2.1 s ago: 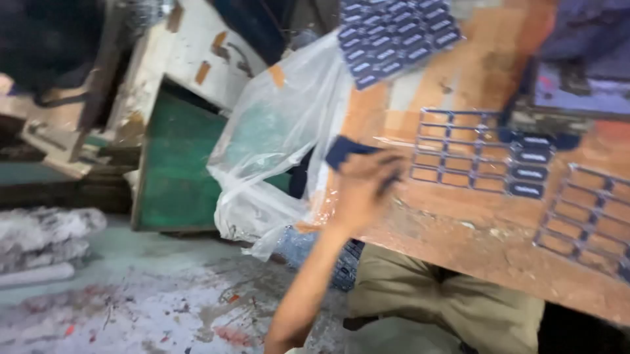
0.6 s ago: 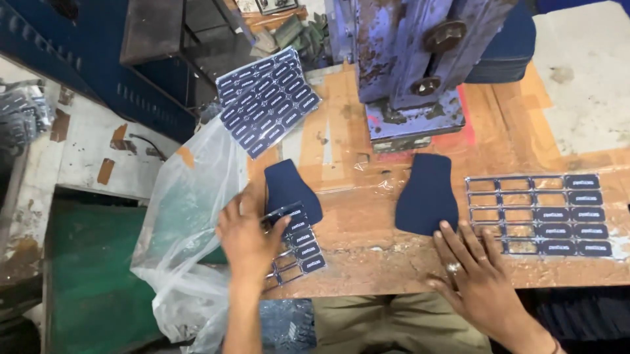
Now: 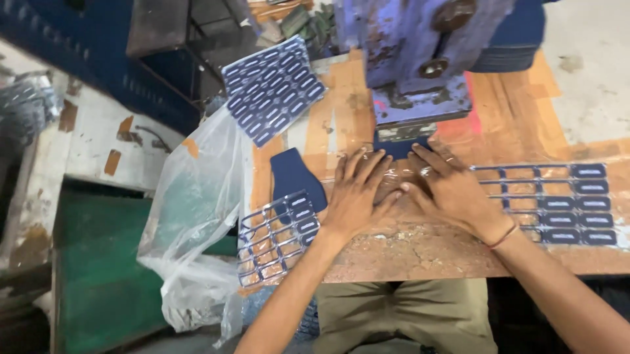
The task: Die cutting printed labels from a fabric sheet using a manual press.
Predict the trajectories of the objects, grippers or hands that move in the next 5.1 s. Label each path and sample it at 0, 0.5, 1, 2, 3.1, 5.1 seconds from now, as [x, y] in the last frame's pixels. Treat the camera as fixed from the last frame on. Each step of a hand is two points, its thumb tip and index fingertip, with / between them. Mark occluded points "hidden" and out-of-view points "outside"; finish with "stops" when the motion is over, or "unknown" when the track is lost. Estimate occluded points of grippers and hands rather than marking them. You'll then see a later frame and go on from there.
partly cut navy label sheet: [279, 239] [279, 239] [279, 239] [279, 239] [279, 239] [543, 208]
partly cut navy label sheet: [546, 205] [594, 229] [401, 155] [390, 142] [391, 139] [382, 142]
left hand: [397, 193]/[386, 156] [399, 193]/[385, 154] [400, 201]/[386, 155] [398, 196]/[382, 154] [386, 203]/[376, 160] [378, 173]/[364, 123]
right hand: [408, 187]/[415, 158] [609, 246]/[604, 239] [442, 170]/[440, 143] [429, 153]/[442, 124] [442, 167]/[450, 137] [594, 163]/[599, 162]

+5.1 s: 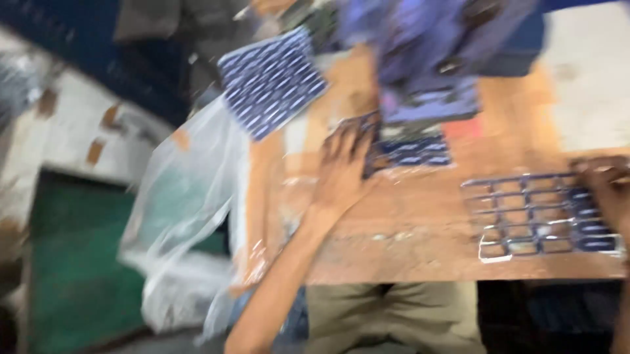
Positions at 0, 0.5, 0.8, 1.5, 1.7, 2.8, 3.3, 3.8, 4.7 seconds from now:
partly cut navy label sheet: [541, 216] [556, 225] [556, 225] [556, 225] [556, 225] [580, 245] [377, 166] [370, 158] [370, 159]
partly cut navy label sheet: [389, 146] [365, 214] [288, 210] [286, 200] [284, 205] [284, 205] [284, 205] [284, 205] [291, 203]
navy fabric piece: [404, 149] [369, 180] [281, 181] [278, 172] [281, 176] [281, 176] [281, 176] [281, 176] [280, 166]
navy fabric piece: hidden hidden hidden [436, 195] [423, 180] [410, 146] stops
left hand: [382, 177]/[370, 126] [334, 256]/[347, 227] [265, 256]/[273, 225] [293, 232]/[267, 205] [355, 218]/[326, 180] [403, 194]/[390, 157] [402, 200]/[385, 165] [384, 182]/[385, 161] [301, 187]/[289, 153]
right hand: [592, 173]/[596, 172] [511, 65]/[524, 36] [536, 56]/[532, 57] [478, 236]/[478, 210] [425, 253]/[438, 207] [585, 267]/[573, 260] [423, 171]/[418, 173] [417, 170]/[420, 151] [455, 222]/[452, 206]

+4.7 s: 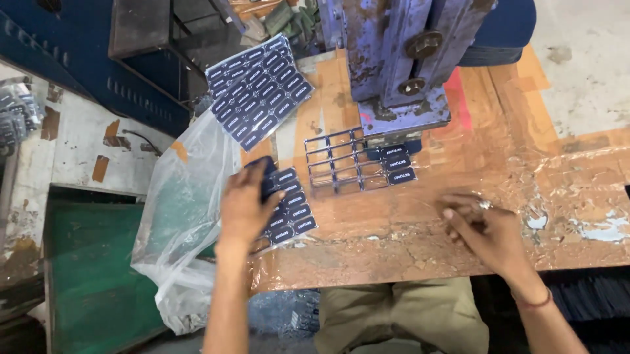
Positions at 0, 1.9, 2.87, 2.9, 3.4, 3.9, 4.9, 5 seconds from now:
partly cut navy label sheet: [358, 160] [340, 167] [263, 241] stops
partly cut navy label sheet: [279, 211] [522, 190] [549, 207] [549, 207] [549, 207] [555, 240] [375, 136] [375, 138]
navy fabric piece: [399, 147] [379, 149] [268, 189] stops
navy fabric piece: hidden hidden [419, 166] [415, 160] [393, 147] stops
left hand: [292, 192]/[276, 160] [379, 154]/[341, 113] [346, 199]/[326, 164] [361, 198]/[344, 160] [389, 191]/[378, 157] [388, 194]/[378, 161] [395, 195]/[375, 155] [396, 194]/[374, 154]
right hand: [448, 217]/[444, 200] [582, 171]/[597, 162] [422, 243]/[434, 194] [420, 227]/[431, 178] [409, 196]/[412, 163] [570, 245]/[571, 237] [424, 151]/[432, 124] [425, 152]/[430, 137]

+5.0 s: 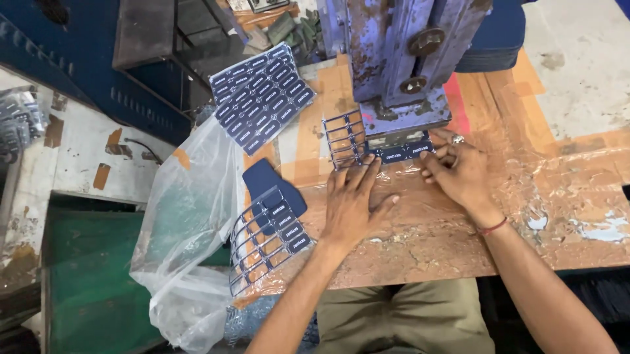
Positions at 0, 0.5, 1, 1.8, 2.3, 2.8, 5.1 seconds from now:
partly cut navy label sheet: [269, 241] [269, 241] [269, 249] [391, 323] [469, 254] [526, 204] hidden
partly cut navy label sheet: [376, 143] [376, 141] [373, 148] [373, 148] [373, 148] [358, 148] [280, 226]
navy fabric piece: [273, 190] [273, 190] [269, 200] [356, 229] [223, 224] hidden hidden
navy fabric piece: [398, 149] [398, 149] [398, 149] [398, 149] [398, 149] [378, 158] [289, 203]
left hand: [397, 198]/[375, 158] [397, 198]/[374, 157] [281, 216]/[260, 189] [361, 206]/[344, 203] [257, 217]/[253, 206] [366, 176]/[354, 149] [396, 199]/[383, 160]
right hand: [424, 156]/[429, 141] [424, 154]/[429, 138] [460, 217]/[461, 200] [425, 319]/[421, 308] unknown

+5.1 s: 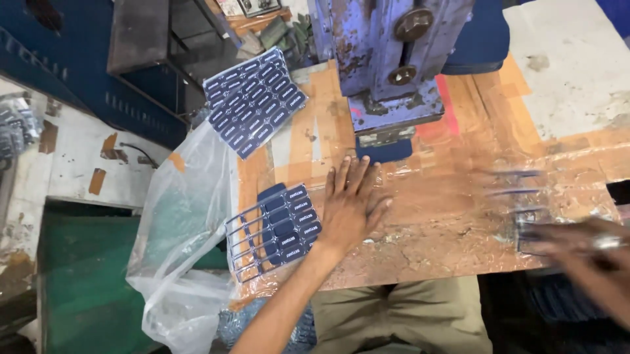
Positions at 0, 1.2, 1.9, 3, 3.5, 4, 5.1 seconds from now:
partly cut navy label sheet: hidden [349, 156] [350, 153] [350, 153] [350, 153] [336, 157] [311, 216]
partly cut navy label sheet: [276, 231] [276, 231] [276, 231] [366, 344] hidden hidden [523, 202]
navy fabric piece: [281, 216] [281, 216] [281, 216] [368, 228] [217, 220] hidden hidden
navy fabric piece: [385, 151] [389, 153] [389, 153] [389, 153] [389, 153] [378, 153] [324, 188]
left hand: [388, 202]/[374, 164] [386, 199]/[368, 160] [329, 208]/[311, 167] [373, 208]/[368, 221] [279, 208]/[269, 192] [375, 152]/[356, 117] [303, 201]/[295, 190]

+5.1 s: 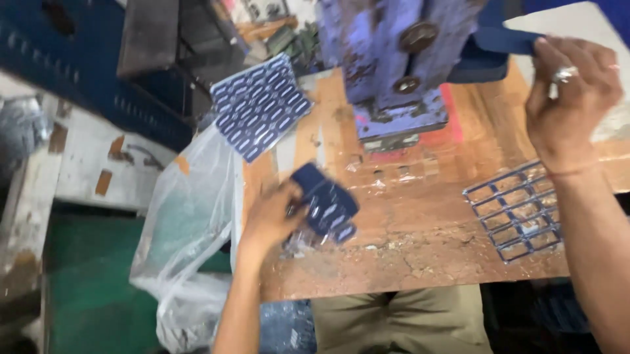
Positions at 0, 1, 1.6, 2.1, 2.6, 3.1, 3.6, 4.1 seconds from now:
partly cut navy label sheet: [310, 221] [273, 270] [279, 248] [268, 243] stops
partly cut navy label sheet: [522, 211] [522, 211] [522, 211] [522, 211] [420, 178] [366, 160] [354, 141] [352, 141]
navy fabric piece: [323, 194] [284, 238] [291, 205] stops
navy fabric piece: [507, 41] [406, 193] [381, 163] stops
left hand: [302, 206]/[294, 196] [272, 267]/[262, 227] [287, 231]/[281, 208] [374, 194]/[369, 165] [372, 197]/[366, 167] [372, 202]/[360, 172] [376, 197]/[362, 168] [374, 197]/[360, 169]
right hand: [549, 67]/[537, 58] [420, 259]/[422, 225] [374, 199]/[375, 166] [426, 198]/[435, 170] unknown

